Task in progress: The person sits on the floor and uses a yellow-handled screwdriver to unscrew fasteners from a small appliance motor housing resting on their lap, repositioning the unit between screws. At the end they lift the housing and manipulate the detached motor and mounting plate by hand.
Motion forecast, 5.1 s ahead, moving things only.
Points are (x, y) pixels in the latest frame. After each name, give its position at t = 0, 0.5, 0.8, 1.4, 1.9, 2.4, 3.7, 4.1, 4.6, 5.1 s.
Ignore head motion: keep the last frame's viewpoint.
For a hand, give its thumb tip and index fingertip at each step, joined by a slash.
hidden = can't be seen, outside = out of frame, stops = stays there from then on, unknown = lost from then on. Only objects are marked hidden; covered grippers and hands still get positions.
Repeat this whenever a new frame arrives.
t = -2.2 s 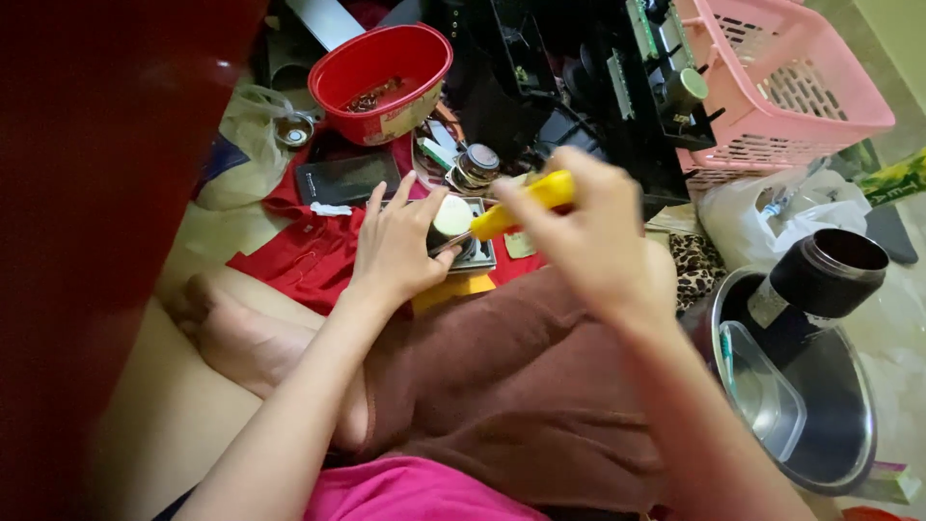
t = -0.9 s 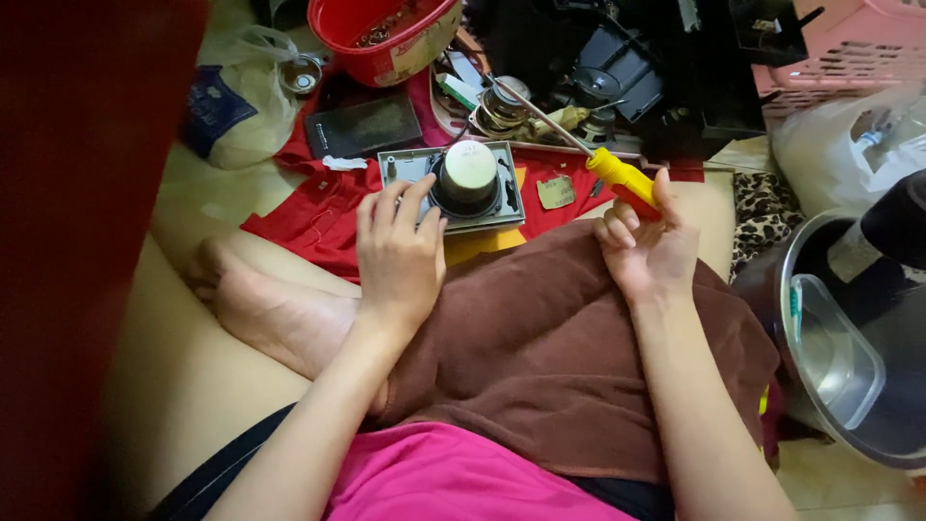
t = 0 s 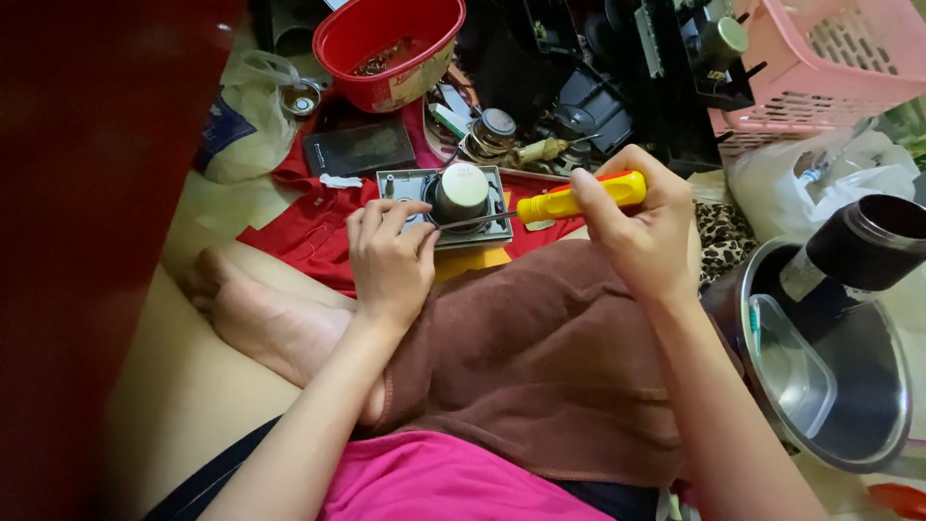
yellow-handled screwdriver: (538, 208) (490, 186) (469, 165) (466, 169) (461, 173) (458, 170) (560, 150) (509, 131) (491, 138) (481, 133)
left hand: (438, 224)/(438, 226) (426, 233)/(431, 228) (438, 236)/(424, 190) (461, 241)/(421, 167) (462, 240)/(422, 166) (467, 242)/(424, 169) (436, 268)/(438, 219) (429, 253)/(423, 218) (427, 198)/(427, 188) (422, 193)/(425, 189)
right hand: (582, 177)/(590, 182) (493, 186)/(520, 161) (459, 168)/(478, 140) (461, 185)/(490, 150) (469, 194)/(475, 154) (457, 173)/(481, 158) (623, 131)/(618, 149) (540, 88)/(554, 110) (505, 91)/(519, 110) (487, 88)/(505, 103)

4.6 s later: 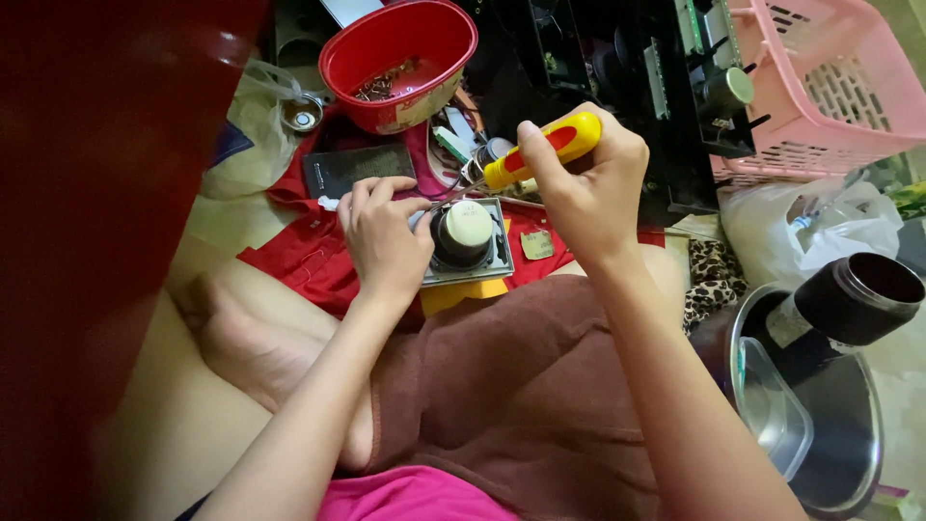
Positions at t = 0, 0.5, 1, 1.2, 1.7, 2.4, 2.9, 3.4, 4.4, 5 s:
yellow-handled screwdriver: (508, 171) (499, 165) (471, 147) (472, 148) (466, 140) (476, 138) (470, 146) stops
right hand: (526, 125)/(539, 145) (509, 121)/(525, 137) (463, 132)/(488, 109) (481, 141)/(480, 114) (455, 78)/(494, 62) (517, 124)/(492, 86) (448, 102)/(522, 110) (439, 117)/(509, 97) (454, 127)/(495, 89) (497, 148)/(485, 102)

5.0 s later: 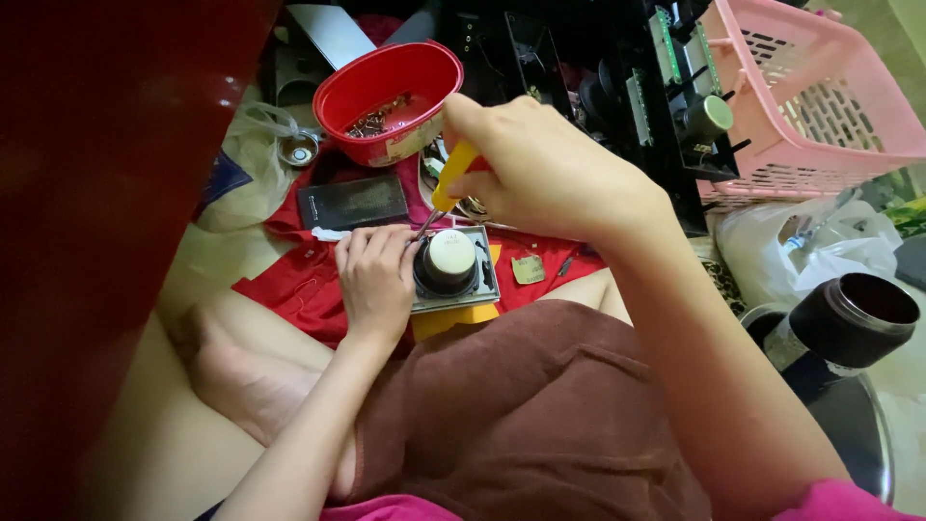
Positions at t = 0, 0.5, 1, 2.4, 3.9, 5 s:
right hand: (479, 186)/(464, 144) (471, 183)/(464, 150) (468, 190)/(465, 146) (444, 207)/(462, 168) (434, 189)/(448, 163) (435, 165)/(461, 127)

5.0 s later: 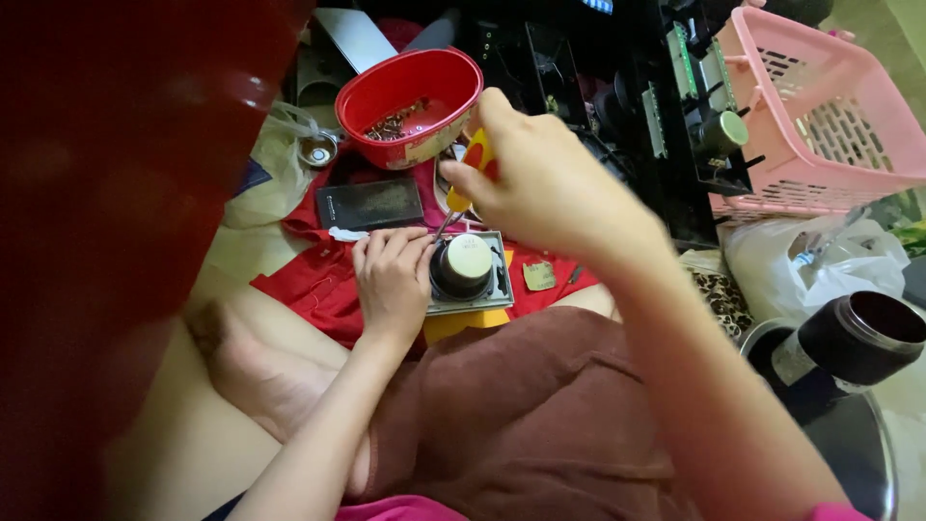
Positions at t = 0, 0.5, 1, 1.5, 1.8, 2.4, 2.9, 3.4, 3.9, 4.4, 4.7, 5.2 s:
yellow-handled screwdriver: (462, 192) (458, 198) (469, 193) (470, 200) (473, 187) (479, 194) (476, 199) (484, 198) (484, 196) (470, 198) stops
right hand: (459, 170)/(486, 133) (461, 140)/(501, 152) (463, 161)/(511, 143) (464, 191)/(500, 150) (467, 121)/(530, 148) (480, 147)/(533, 155) (474, 164)/(526, 166) (495, 176)/(521, 152) (487, 150)/(543, 135) (471, 169)/(502, 122) (457, 182)/(487, 135) (469, 161)/(502, 139)

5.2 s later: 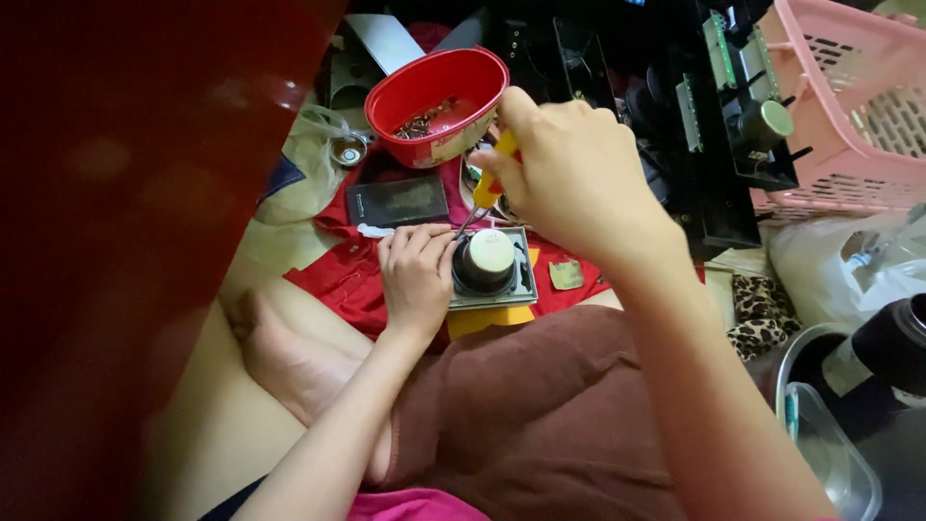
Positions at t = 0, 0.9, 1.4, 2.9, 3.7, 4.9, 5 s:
yellow-handled screwdriver: (488, 188) (501, 198) (499, 195) (518, 200) (519, 200) (492, 204) (489, 201)
right hand: (489, 152)/(521, 130) (524, 194)/(531, 160) (511, 190)/(520, 149) (525, 164)/(580, 161) (525, 153)/(590, 167) (502, 207)/(509, 169) (498, 185)/(507, 153)

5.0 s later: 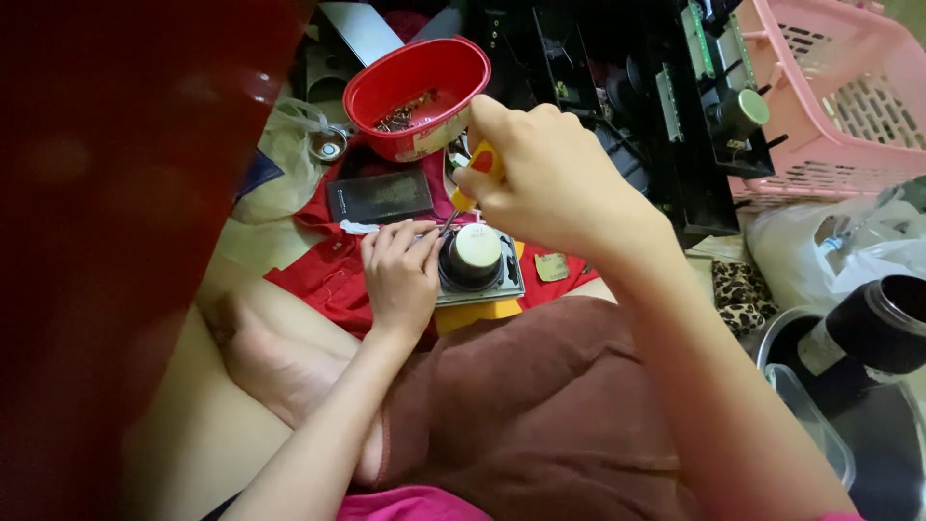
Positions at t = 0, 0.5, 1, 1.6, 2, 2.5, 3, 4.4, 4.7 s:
yellow-handled screwdriver: (467, 192) (534, 186) (582, 226) (580, 267) (570, 287) (568, 307) (567, 334) stops
small speaker (motor-like unit) on gray mounting plate: (469, 260) (469, 260) (469, 260) (491, 254) (512, 273) (417, 295) (460, 317) (506, 312) (513, 309)
left hand: (438, 241)/(438, 232) (438, 234)/(440, 231) (453, 248)/(450, 230) (507, 269)/(483, 213) (504, 244)/(481, 220) (386, 264)/(442, 271) (432, 284)/(438, 313) (471, 323)/(475, 312) (480, 327)/(479, 311)
right hand: (476, 176)/(484, 144) (575, 152)/(582, 165) (616, 223)/(621, 236) (589, 257)/(614, 256) (564, 283)/(587, 270) (507, 336)/(525, 322) (432, 347)/(474, 308) (545, 331)/(506, 311) (559, 316)/(516, 300)

